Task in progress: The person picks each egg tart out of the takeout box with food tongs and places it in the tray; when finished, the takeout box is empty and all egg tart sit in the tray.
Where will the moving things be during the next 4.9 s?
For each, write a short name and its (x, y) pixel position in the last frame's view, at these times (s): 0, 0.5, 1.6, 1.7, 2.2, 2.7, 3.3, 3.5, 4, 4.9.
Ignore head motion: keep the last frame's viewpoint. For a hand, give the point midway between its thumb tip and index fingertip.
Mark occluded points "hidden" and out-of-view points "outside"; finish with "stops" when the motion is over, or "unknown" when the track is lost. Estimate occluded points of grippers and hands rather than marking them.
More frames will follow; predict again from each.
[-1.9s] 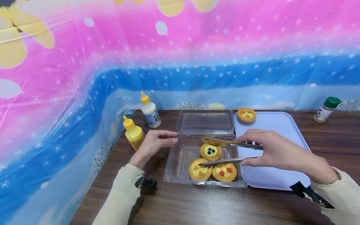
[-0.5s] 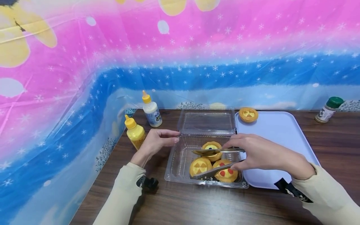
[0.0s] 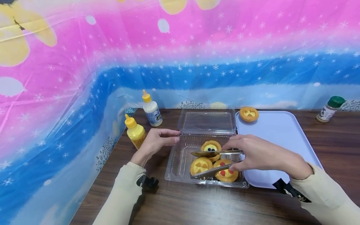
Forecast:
metal food tongs: (226, 160) (226, 156) (257, 132) (263, 130) (285, 120) (297, 118) (303, 121) (304, 121) (303, 122) (297, 119)
egg tart with yellow fruit wedges: (201, 167) (200, 163) (226, 130) (231, 128) (252, 114) (267, 112) (276, 115) stops
right hand: (218, 159) (219, 155) (253, 134) (258, 132) (277, 122) (289, 121) (296, 123) (297, 123) (297, 124) (290, 121)

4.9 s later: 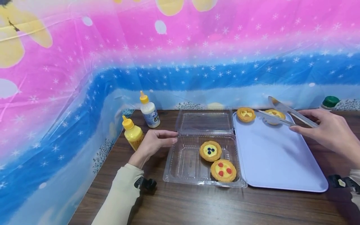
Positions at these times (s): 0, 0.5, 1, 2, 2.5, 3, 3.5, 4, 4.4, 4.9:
metal food tongs: (294, 119) (274, 124) (253, 139) (234, 151) (232, 151) (227, 152) (228, 153) (226, 152) (230, 147) (249, 134)
egg tart with blueberries: (210, 151) (210, 151) (210, 151) (210, 151) (209, 151) (206, 153) (206, 153) (206, 153) (207, 145) (223, 129)
right hand: (287, 121) (268, 125) (248, 139) (229, 151) (227, 151) (225, 152) (223, 153) (223, 152) (226, 147) (245, 135)

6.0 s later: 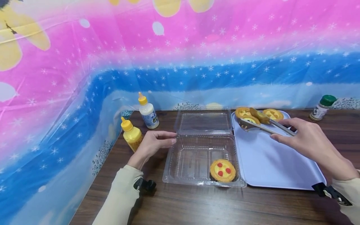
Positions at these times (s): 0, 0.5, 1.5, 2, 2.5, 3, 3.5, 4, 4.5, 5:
metal food tongs: (272, 128) (270, 130) (269, 131) (269, 131) (258, 147) (251, 156) (247, 160) (245, 160) (239, 160) (239, 162)
egg tart with strawberries: (223, 171) (223, 171) (223, 171) (223, 171) (223, 171) (223, 171) (223, 171) (219, 169) (214, 168) (214, 168)
right hand: (267, 128) (264, 131) (264, 131) (264, 132) (250, 146) (242, 155) (238, 160) (237, 160) (232, 160) (232, 161)

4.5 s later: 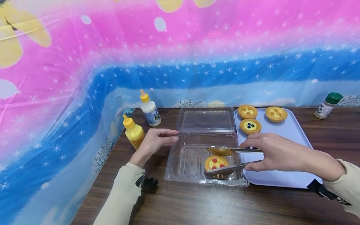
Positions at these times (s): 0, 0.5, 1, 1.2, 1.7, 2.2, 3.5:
metal food tongs: (242, 158) (242, 160) (244, 152) (250, 146) (271, 133) (291, 126) (307, 131)
egg tart with strawberries: (217, 166) (217, 166) (216, 154) (219, 147) (237, 130) (258, 121) (277, 128)
right hand: (235, 158) (235, 159) (240, 151) (244, 146) (267, 134) (285, 127) (301, 132)

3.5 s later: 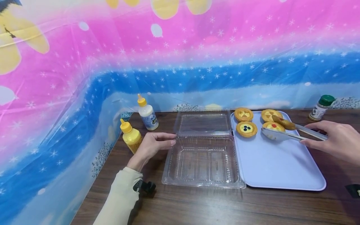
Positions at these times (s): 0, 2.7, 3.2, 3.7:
metal food tongs: (301, 133) hidden (345, 135) (344, 136)

